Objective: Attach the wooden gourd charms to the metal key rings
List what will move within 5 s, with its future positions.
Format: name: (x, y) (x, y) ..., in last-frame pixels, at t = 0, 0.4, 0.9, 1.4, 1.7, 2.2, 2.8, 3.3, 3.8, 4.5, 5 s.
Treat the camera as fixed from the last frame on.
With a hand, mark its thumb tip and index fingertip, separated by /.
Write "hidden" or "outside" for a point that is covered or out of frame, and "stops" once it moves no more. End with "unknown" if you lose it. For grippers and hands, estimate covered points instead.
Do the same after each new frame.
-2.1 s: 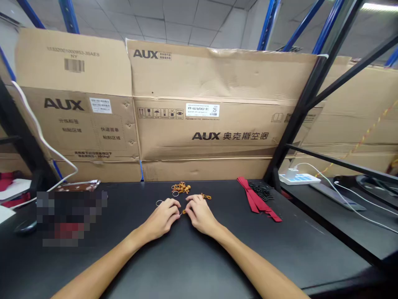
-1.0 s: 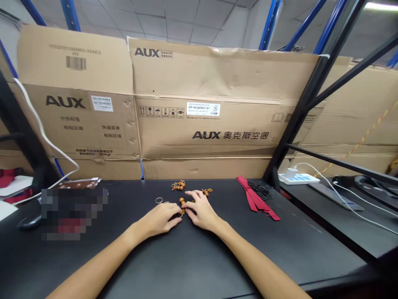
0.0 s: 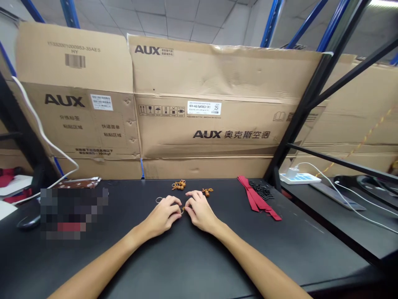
wooden gourd charm: (178, 187) (178, 187) (178, 187) (178, 187) (178, 187) (178, 187) (178, 187) (186, 193) (177, 214) (178, 210) (182, 211)
wooden gourd charm: (184, 208) (183, 211) (183, 211) (184, 209) (182, 211) (188, 206) (195, 202) (200, 199) (208, 201) stops
metal key ring: hidden hidden hidden hidden hidden hidden hidden (180, 193) hidden hidden (177, 214)
metal key ring: (181, 210) hidden hidden hidden hidden (182, 213) (168, 199) stops
left hand: (180, 214)/(179, 218) (180, 213)/(179, 219) (180, 213)/(179, 218) (179, 213)/(180, 217) (180, 216)/(179, 219) (179, 214)/(180, 218) (170, 199)/(171, 191) (186, 206)/(186, 199) (176, 219)/(181, 212) (174, 214)/(174, 216) (176, 218)/(175, 219)
right hand: (187, 208)/(186, 209) (185, 211)/(184, 213) (185, 211)/(184, 213) (187, 208)/(186, 211) (186, 211)/(184, 213) (191, 205)/(189, 207) (188, 208)/(191, 194) (194, 199)/(195, 194) (179, 220)/(184, 211) (183, 210)/(184, 211) (185, 210)/(188, 211)

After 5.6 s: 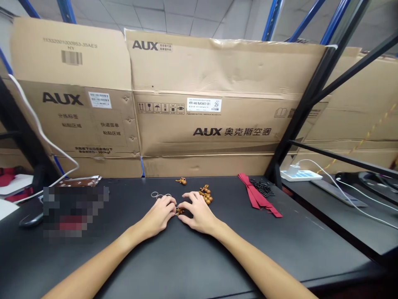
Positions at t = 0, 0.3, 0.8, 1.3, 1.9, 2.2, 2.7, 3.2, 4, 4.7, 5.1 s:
wooden gourd charm: (182, 180) (182, 180) (182, 180) (182, 180) (182, 180) (182, 180) (182, 180) (182, 180) (182, 180) (189, 203) (186, 209)
wooden gourd charm: (180, 211) (182, 209) (181, 206) (181, 206) (183, 206) (184, 203) (184, 204) (183, 204) (197, 194) hidden hidden
metal key ring: (176, 211) (178, 212) hidden hidden (177, 211) (178, 212) (180, 211) (179, 209) (172, 204) (166, 200) (166, 200)
left hand: (174, 211)/(175, 215) (175, 211)/(176, 217) (176, 212)/(177, 216) (178, 213)/(177, 216) (177, 212)/(177, 217) (176, 212)/(176, 217) (178, 213)/(179, 217) (177, 211)/(178, 216) (169, 199)/(171, 196) (185, 218)/(191, 207) (178, 214)/(182, 207)
right hand: (181, 215)/(179, 209) (184, 208)/(181, 208) (182, 215)/(180, 211) (182, 212)/(181, 214) (183, 210)/(182, 210) (184, 210)/(182, 210) (185, 209)/(184, 210) (184, 210)/(182, 210) (198, 198)/(194, 197) (190, 203)/(190, 207) (180, 217)/(189, 211)

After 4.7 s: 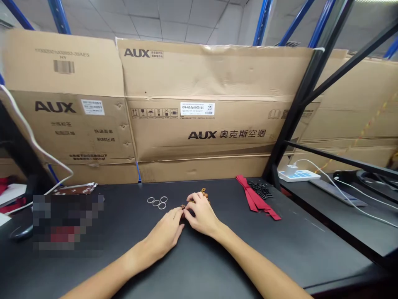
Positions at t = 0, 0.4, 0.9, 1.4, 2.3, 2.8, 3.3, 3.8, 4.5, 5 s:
wooden gourd charm: (185, 208) (182, 216) (178, 214) (179, 214) (180, 215) (180, 215) (180, 214) (178, 217) (187, 207) (191, 196)
metal key ring: hidden (179, 212) (178, 215) (177, 218) (175, 218) (175, 217) (175, 216) (174, 217) (166, 211) (165, 205)
left hand: (182, 224)/(187, 213) (174, 221)/(178, 213) (174, 218)/(176, 215) (176, 217)/(177, 222) (173, 218)/(174, 222) (173, 217)/(174, 222) (172, 216)/(174, 221) (175, 219)/(175, 223) (169, 211)/(170, 204) (163, 202)/(166, 196)
right hand: (186, 209)/(186, 212) (177, 223)/(185, 217) (182, 212)/(181, 216) (183, 211)/(181, 216) (184, 214)/(183, 213) (183, 214)/(182, 213) (183, 213)/(182, 212) (181, 216)/(179, 216) (190, 209)/(188, 200) (192, 198)/(190, 191)

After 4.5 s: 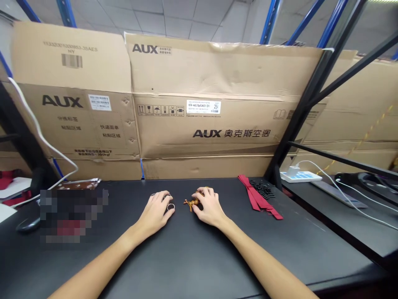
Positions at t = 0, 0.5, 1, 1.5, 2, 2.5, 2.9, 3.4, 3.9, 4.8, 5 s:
wooden gourd charm: (192, 203) (194, 193) (194, 193) (195, 193) stops
metal key ring: (170, 207) (168, 202) (165, 197) (163, 196) stops
left hand: (173, 208)/(174, 201) (166, 199)/(170, 193) (166, 199)/(169, 192) (172, 210)/(174, 196) (175, 228)/(179, 206) unknown
right hand: (193, 206)/(192, 197) (195, 195)/(193, 188) (197, 195)/(193, 190) (189, 207)/(187, 195) unknown

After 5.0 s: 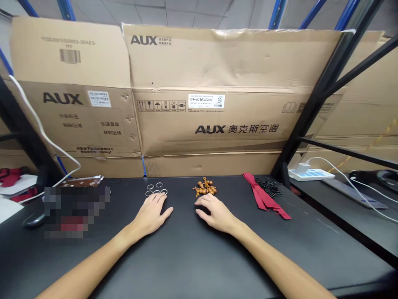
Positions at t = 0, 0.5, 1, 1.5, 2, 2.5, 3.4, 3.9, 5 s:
wooden gourd charm: (200, 191) (199, 191) (195, 205) (193, 209) (193, 214) (194, 215) (191, 218) (192, 214) (191, 210)
metal key ring: (164, 192) (175, 201) (176, 208) (176, 209) (174, 208) (177, 210) (184, 213) stops
metal key ring: (157, 193) (165, 196) stops
left hand: (172, 208)/(169, 196) (174, 211)/(178, 206) (175, 210)/(176, 215) (175, 211)/(175, 214) (173, 209)/(172, 215) (180, 216)/(180, 222) (184, 213)/(183, 223) (180, 212)/(181, 218) (180, 216)/(180, 221)
right hand: (198, 211)/(194, 206) (205, 200)/(200, 191) (198, 207)/(197, 206) (199, 213)/(191, 208) (198, 215)/(193, 214) (196, 217)/(192, 215) (188, 220)/(188, 216) (190, 217)/(190, 210) (192, 212)/(194, 210)

